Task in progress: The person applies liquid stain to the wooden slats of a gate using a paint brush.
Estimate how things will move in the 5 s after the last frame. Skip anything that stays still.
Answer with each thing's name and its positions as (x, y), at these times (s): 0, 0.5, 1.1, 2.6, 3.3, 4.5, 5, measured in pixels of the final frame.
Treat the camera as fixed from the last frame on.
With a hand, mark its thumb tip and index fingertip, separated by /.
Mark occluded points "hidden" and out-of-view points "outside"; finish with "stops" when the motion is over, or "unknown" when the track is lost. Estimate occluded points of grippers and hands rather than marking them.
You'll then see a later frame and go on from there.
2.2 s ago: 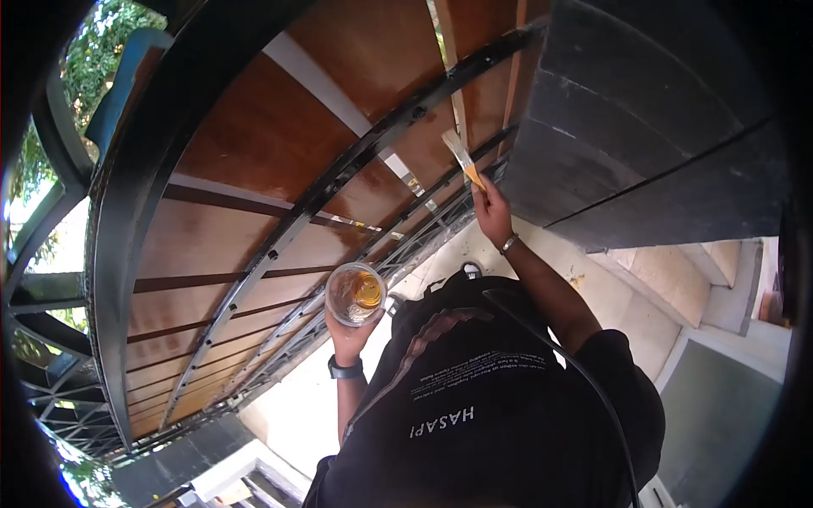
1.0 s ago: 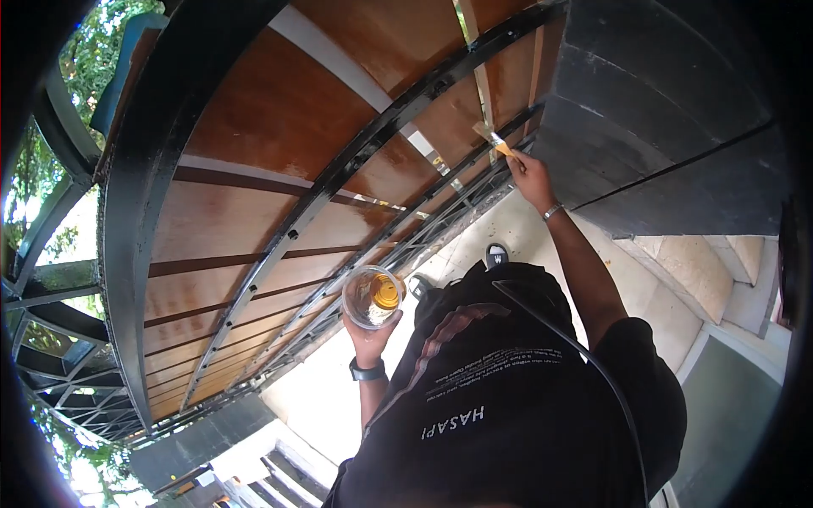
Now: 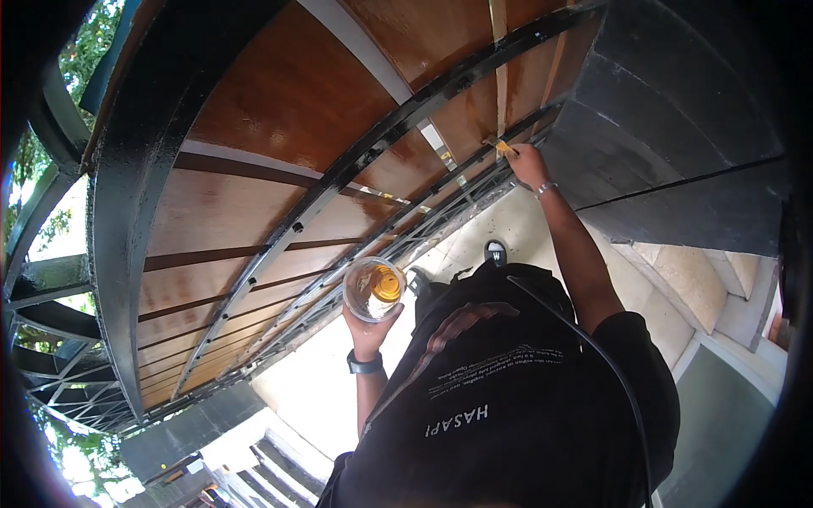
paint brush with yellow and orange handle: (504, 149) (500, 151) (492, 152) (501, 162) (489, 165) (474, 170) (474, 169)
clear plastic cup of amber stain: (376, 288) (378, 287) (372, 286) (374, 297) (374, 300) (368, 304) (368, 304)
left hand: (402, 305)/(360, 269) (406, 305)/(366, 266) (400, 303)/(358, 267) (400, 311)/(358, 277) (401, 314)/(359, 280) (397, 320)/(353, 287) (397, 318)/(353, 286)
right hand: (509, 152)/(510, 149) (503, 152)/(505, 152) (499, 156)/(501, 155) (507, 166)/(509, 166) (494, 169)/(497, 168) (476, 176)/(481, 177) (477, 176)/(482, 178)

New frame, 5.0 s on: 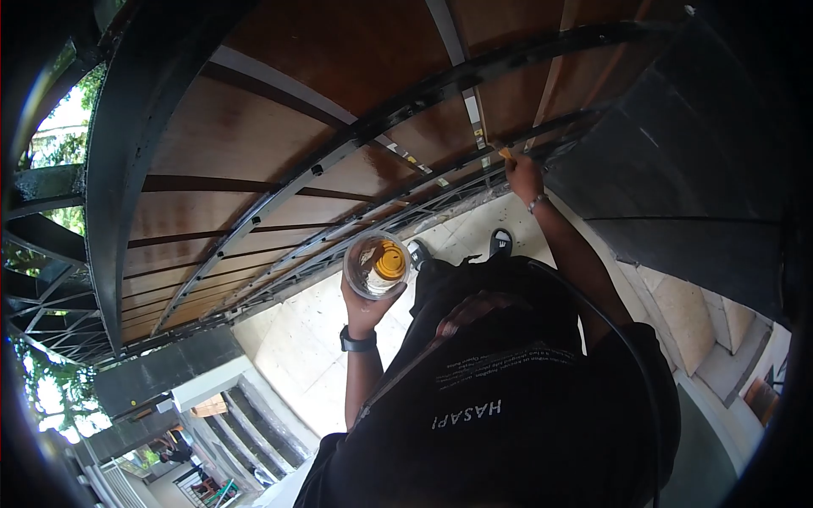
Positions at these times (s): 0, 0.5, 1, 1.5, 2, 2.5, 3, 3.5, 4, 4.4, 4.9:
paint brush with yellow and orange handle: (506, 152) (513, 155) (523, 124) (529, 123) (510, 146) (519, 118) (529, 150) (543, 116) (539, 102) (546, 115) (509, 126)
clear plastic cup of amber stain: (377, 264) (381, 259) (387, 254) (386, 255) (384, 255) (383, 250) (386, 249) (391, 247) (392, 243) (396, 240) (400, 245)
left hand: (405, 285)/(364, 242) (410, 281)/(371, 235) (414, 277)/(376, 230) (410, 277)/(373, 231) (409, 276)/(373, 230) (410, 273)/(373, 227) (412, 272)/(374, 225) (414, 269)/(379, 223) (416, 269)/(381, 218) (420, 265)/(383, 215) (424, 272)/(387, 220)
right hand: (508, 159)/(512, 162) (519, 160)/(522, 159) (528, 144)/(531, 132) (535, 139)/(536, 130) (517, 164)/(520, 154) (526, 141)/(530, 122) (532, 155)/(536, 152) (546, 138)/(553, 123) (535, 124)/(543, 111) (552, 135)/(554, 118) (516, 148)/(521, 130)

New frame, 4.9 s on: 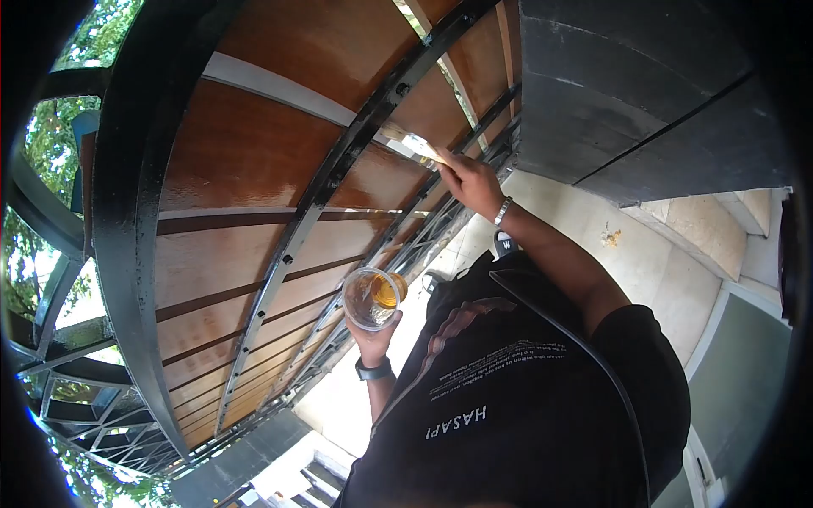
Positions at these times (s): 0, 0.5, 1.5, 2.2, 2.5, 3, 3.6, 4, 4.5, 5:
paint brush with yellow and orange handle: (426, 150) (468, 123) (483, 139) (478, 135) (469, 138) (447, 161) (430, 145) (536, 302) (549, 450) outside
clear plastic cup of amber stain: (373, 297) (373, 303) (381, 312) (375, 329) (377, 324) (376, 331) (390, 373) (441, 441) (483, 488) (501, 493)
left hand: (402, 312)/(357, 280) (400, 316)/(355, 286) (409, 325)/(367, 295) (403, 338)/(360, 310) (406, 336)/(361, 309) (406, 341)/(359, 314) (417, 381)/(369, 358) (465, 446)/(424, 432) (504, 489)/(472, 482) (519, 493)/(489, 489)
right hand: (442, 167)/(437, 148) (475, 135)/(478, 128) (486, 146)/(492, 147) (483, 135)/(489, 130) (473, 138)/(480, 134) (454, 160)/(456, 155) (441, 154)/(445, 148) (547, 310)/(540, 293) (546, 460)/(541, 447) outside

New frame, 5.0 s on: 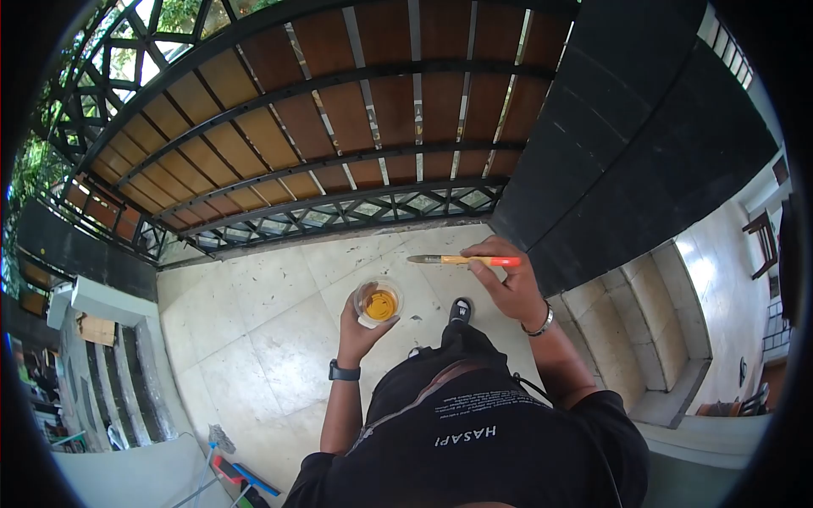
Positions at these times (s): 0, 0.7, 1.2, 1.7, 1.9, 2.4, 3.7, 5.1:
paint brush with yellow and orange handle: (462, 259) (434, 289) (420, 311) (419, 319) (413, 313) (399, 320) (516, 155) (547, 75)
clear plastic cup of amber stain: (377, 302) (375, 324) (380, 326) (381, 325) (381, 323) (391, 323) (478, 154) (471, 84)
left hand: (396, 319)/(370, 285) (398, 340)/(363, 306) (400, 341)/(367, 309) (401, 339)/(366, 309) (396, 338)/(363, 307) (403, 340)/(374, 305) (490, 174)/(471, 142) (471, 94)/(477, 82)
right hand: (468, 271)/(464, 258) (453, 282)/(439, 283) (442, 317)/(432, 309) (434, 317)/(431, 306) (426, 308)/(432, 294) (408, 314)/(413, 301) (539, 156)/(538, 155) (552, 88)/(552, 86)

